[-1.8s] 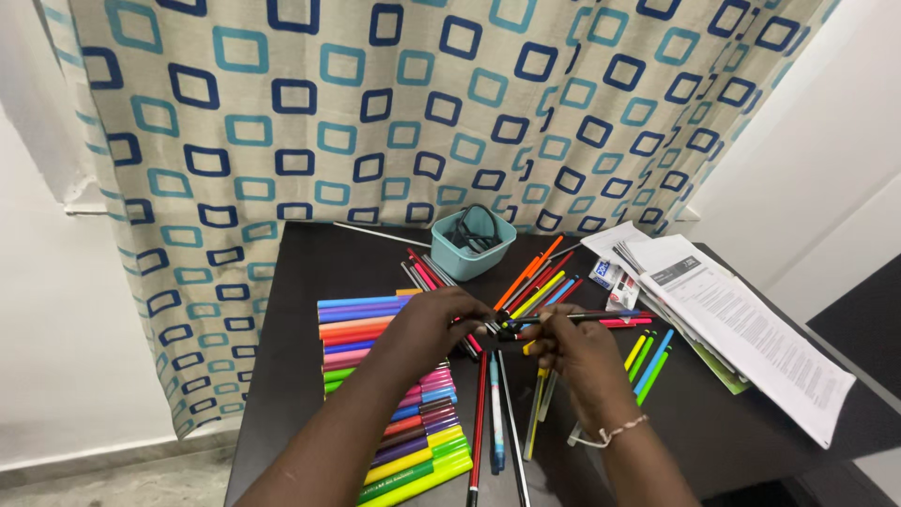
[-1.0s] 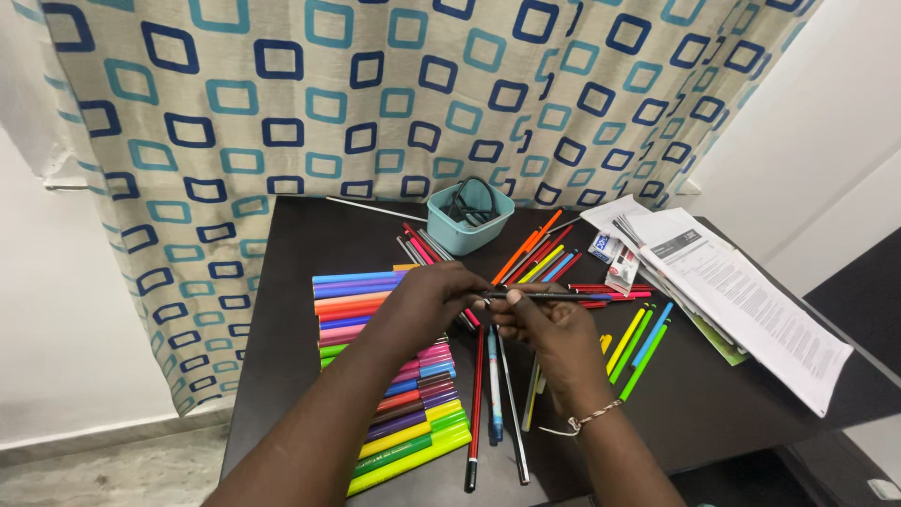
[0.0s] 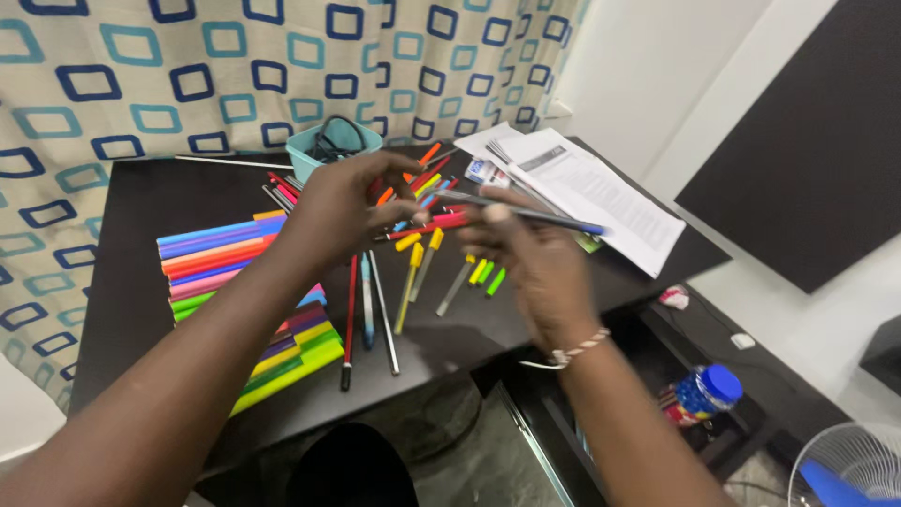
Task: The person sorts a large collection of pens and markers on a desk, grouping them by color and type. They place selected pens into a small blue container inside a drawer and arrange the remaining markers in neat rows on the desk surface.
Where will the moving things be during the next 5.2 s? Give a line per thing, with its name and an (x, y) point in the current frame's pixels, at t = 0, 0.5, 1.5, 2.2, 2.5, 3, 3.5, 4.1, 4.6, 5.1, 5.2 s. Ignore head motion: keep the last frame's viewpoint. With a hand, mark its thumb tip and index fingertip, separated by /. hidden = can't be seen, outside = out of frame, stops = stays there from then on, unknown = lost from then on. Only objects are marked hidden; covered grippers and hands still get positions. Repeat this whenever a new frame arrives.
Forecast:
black pen with blue end: (521, 213) (713, 419) (644, 422) (640, 422) (638, 419) (634, 416) (637, 415) (638, 416) (634, 417) (634, 417) hidden
left hand: (422, 216)/(412, 172) (683, 373)/(676, 362) (612, 425)/(609, 415) (614, 423)/(610, 415) (613, 425)/(609, 416) (613, 425)/(608, 415) (611, 420)/(609, 413) (610, 415)/(611, 398) (610, 432)/(610, 402) (618, 427)/(632, 403) (630, 430)/(651, 410)
right hand: (498, 212)/(483, 195) (679, 391)/(680, 365) (658, 440)/(637, 415) (652, 435)/(638, 425) (647, 440)/(636, 424) (636, 446)/(640, 435) (640, 427)/(646, 426) (637, 416)/(645, 399) (636, 411)/(641, 401) (637, 409)/(641, 406) (635, 411)/(642, 412)

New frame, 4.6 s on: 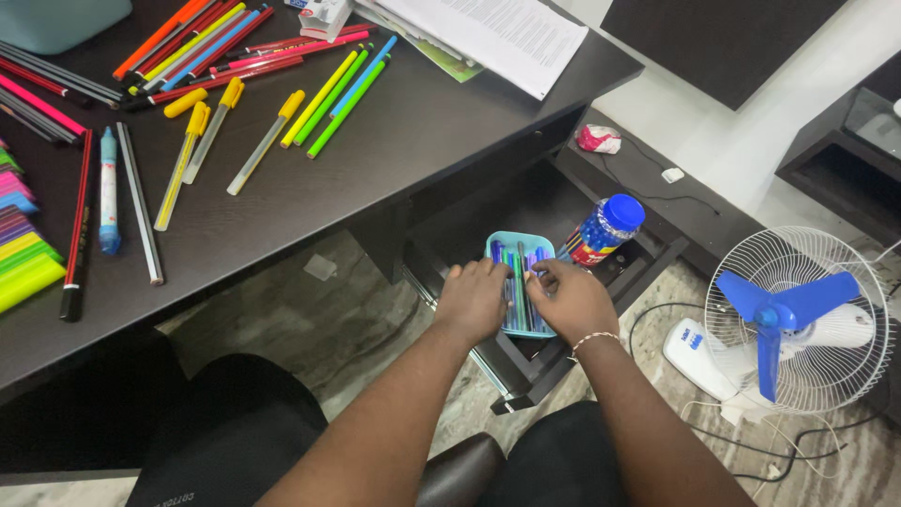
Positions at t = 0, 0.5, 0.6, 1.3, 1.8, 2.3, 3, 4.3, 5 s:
stack of printed papers: (486, 28) (486, 28) (486, 28) (486, 28) (486, 28) (486, 28) (472, 21) outside (481, 39)
teal container holding a black cable: (59, 20) (59, 20) (59, 20) (59, 20) (59, 20) (59, 20) (59, 20) (59, 20) outside
left hand: (507, 306)/(506, 274) (495, 300)/(513, 271) (498, 300)/(523, 274) (126, 112)/(148, 86) (145, 99)/(140, 77) (150, 68)/(143, 40) (149, 79)/(147, 55) (147, 80)/(138, 44) (82, 52)/outside
right hand: (527, 280)/(537, 268) (529, 278)/(537, 274) (528, 280)/(538, 280) (468, 250)/(464, 246) (364, 96)/(363, 78) (368, 94)/(340, 69) (393, 45)/outside outside (418, 50)/(437, 28)

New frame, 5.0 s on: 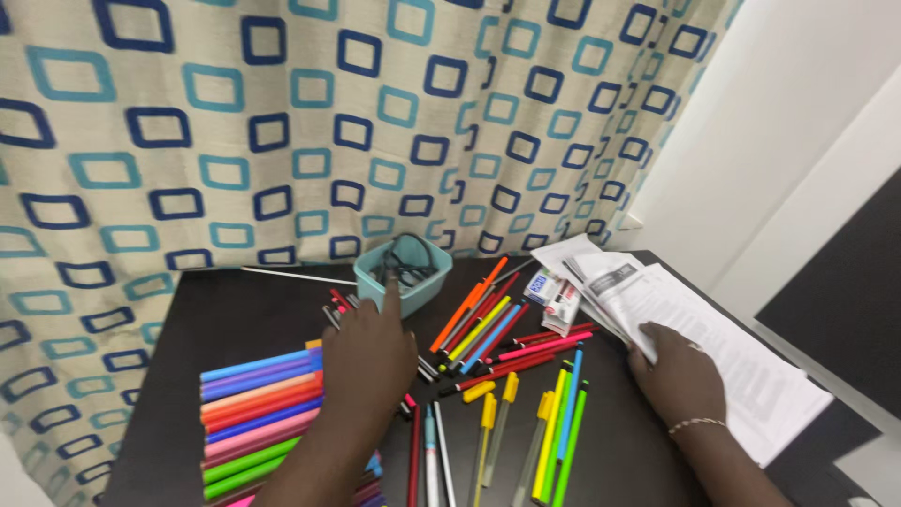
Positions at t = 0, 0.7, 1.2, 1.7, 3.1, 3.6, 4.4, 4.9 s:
teal container holding a black cable: (403, 277) (442, 293) (442, 294) (474, 317) (470, 296) stops
left hand: (409, 335)/(389, 271) (412, 315)/(411, 290) (431, 329)/(418, 297) (410, 347)/(428, 328) (422, 340)/(427, 322) (424, 332)/(425, 324) (435, 333)/(431, 323) (425, 328)/(430, 324)
right hand: (633, 347)/(648, 328) (632, 346)/(644, 327) (631, 347)/(649, 328) (632, 347)/(648, 330) (463, 330)/(446, 323) (468, 327)/(450, 331) (479, 315)/(473, 314) (476, 310)/(470, 304)

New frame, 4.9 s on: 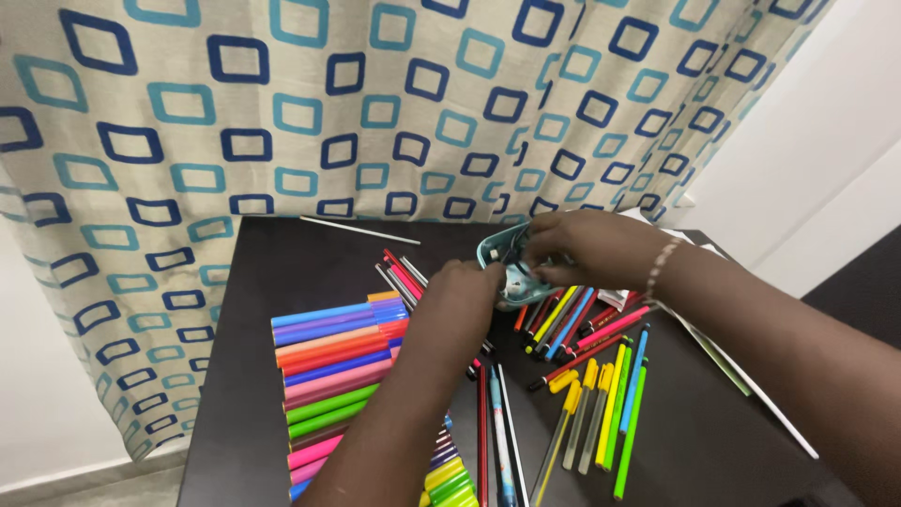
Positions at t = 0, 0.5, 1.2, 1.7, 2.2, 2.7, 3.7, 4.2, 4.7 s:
teal container holding a black cable: (521, 265) (533, 268) (502, 268) (463, 255) stops
blue pen cap: hidden (561, 251) (618, 279) (883, 474) outside outside outside outside outside
left hand: (487, 292)/(492, 289) (491, 301)/(493, 294) (483, 290)/(485, 285) (488, 265)/(493, 242) (713, 493)/(717, 477) outside outside outside outside/(706, 505)
right hand: (543, 278)/(537, 271) (581, 255)/(575, 236) (649, 287)/(643, 263) outside/(886, 459) outside outside outside outside outside

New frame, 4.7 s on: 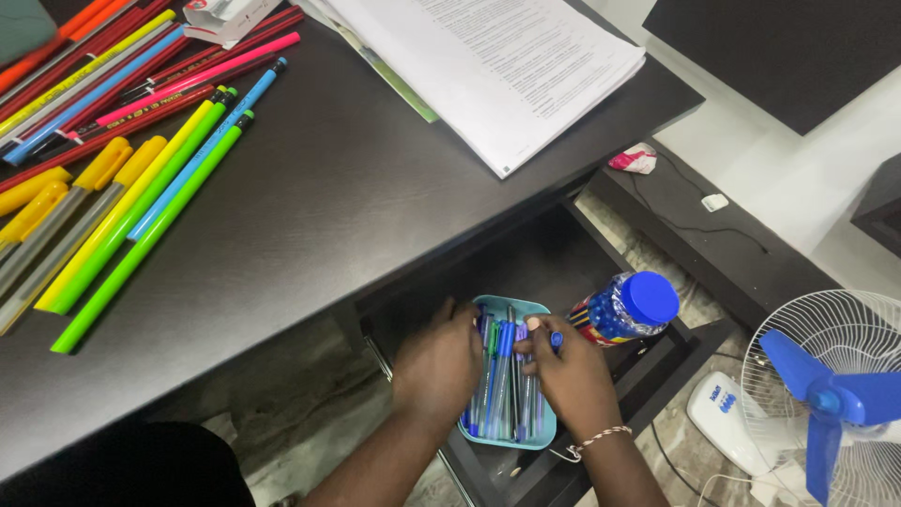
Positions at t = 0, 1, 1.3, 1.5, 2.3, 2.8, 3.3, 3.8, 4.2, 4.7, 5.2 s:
blue pen cap: (555, 339) (512, 323) (506, 343) (498, 352) (507, 361) (483, 289) outside hidden hidden hidden hidden
red pen cap: hidden (489, 332) (477, 339) (472, 339) (487, 360) (451, 300) outside hidden hidden hidden hidden
yellow pen cap: (31, 193) (31, 193) (31, 193) (31, 193) (31, 193) (31, 193) (31, 193) (31, 193) (31, 193) (34, 194) (42, 162)
left hand: (473, 332)/(469, 311) (489, 349)/(481, 329) (485, 356)/(476, 331) (481, 357)/(474, 320) (496, 374)/(495, 362) (432, 329)/(438, 314) outside outside outside (65, 191)/(89, 166) (43, 194)/(36, 135)
right hand: (530, 323)/(525, 325) (512, 338)/(526, 322) (497, 356)/(510, 335) (489, 367)/(502, 351) (496, 386)/(515, 337) (445, 305)/(495, 223) (304, 158)/(315, 136) (293, 169)/(304, 163) (288, 162)/(298, 158) stops

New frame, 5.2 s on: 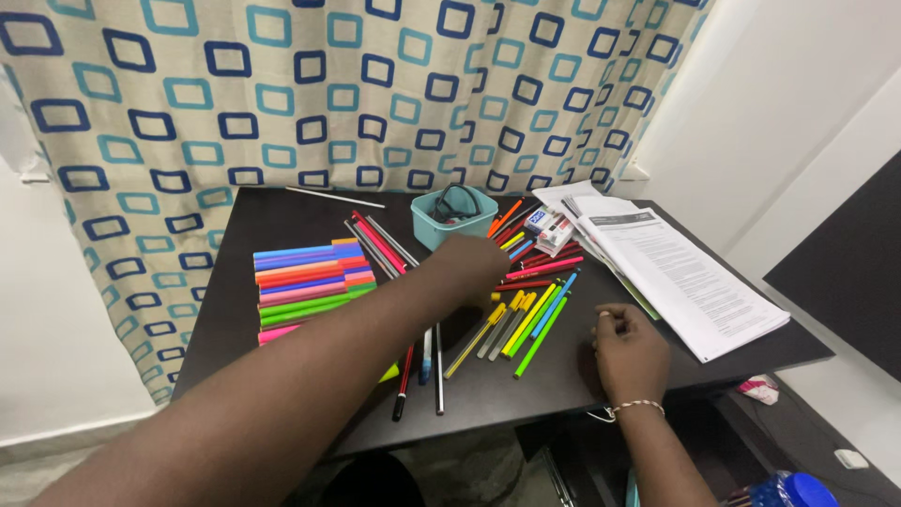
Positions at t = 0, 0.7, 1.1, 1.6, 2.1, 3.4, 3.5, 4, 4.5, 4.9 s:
stack of printed papers: (669, 275) (669, 275) (669, 275) (669, 275) (669, 275) (669, 259) (662, 250) (653, 238) (670, 264) (670, 266)
left hand: (484, 307)/(484, 283) (456, 214)/(457, 210) (590, 287)/(589, 273) (620, 335)/(624, 317) (617, 322)/(610, 318) (620, 324)/(610, 326) stops
right hand: (603, 315)/(600, 311) (605, 313)/(601, 309) (609, 307)/(611, 302) (616, 319)/(617, 306) (623, 311)/(634, 297) (632, 279)/(646, 271) (643, 267)/(652, 260) (653, 244)/(661, 228) (605, 257)/(607, 255) (613, 261)/(623, 241)

